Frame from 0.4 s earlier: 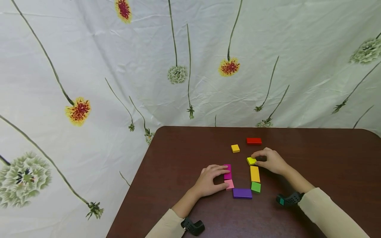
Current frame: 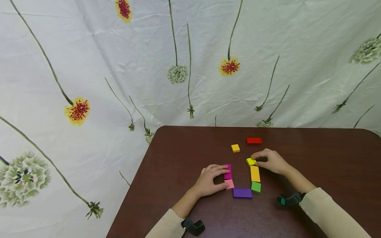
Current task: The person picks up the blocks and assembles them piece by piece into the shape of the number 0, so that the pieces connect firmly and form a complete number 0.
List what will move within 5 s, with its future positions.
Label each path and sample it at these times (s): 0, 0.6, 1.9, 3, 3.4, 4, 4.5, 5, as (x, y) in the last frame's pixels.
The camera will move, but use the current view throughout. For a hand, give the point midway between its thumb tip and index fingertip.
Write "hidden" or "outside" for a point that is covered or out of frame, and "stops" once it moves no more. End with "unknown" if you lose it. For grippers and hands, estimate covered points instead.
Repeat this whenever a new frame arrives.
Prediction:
small orange-yellow square block: (235, 148) (235, 148) (235, 148) (236, 147) (235, 148) (232, 150) (228, 156) (229, 159)
left hand: (222, 177) (222, 177) (222, 177) (227, 146) (228, 147) (224, 149) (221, 155) (221, 158)

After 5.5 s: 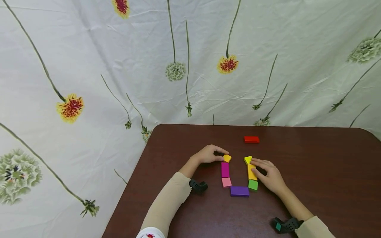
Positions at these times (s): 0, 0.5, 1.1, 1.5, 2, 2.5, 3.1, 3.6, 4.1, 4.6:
red rectangular block: (252, 139) (252, 139) (252, 139) (252, 139) (252, 139) (251, 139) (252, 140) (246, 142) (240, 150) (237, 152)
right hand: (242, 166) (242, 165) (243, 166) (249, 156) (249, 140) (246, 138) (247, 140) (243, 142) (236, 149) (233, 151)

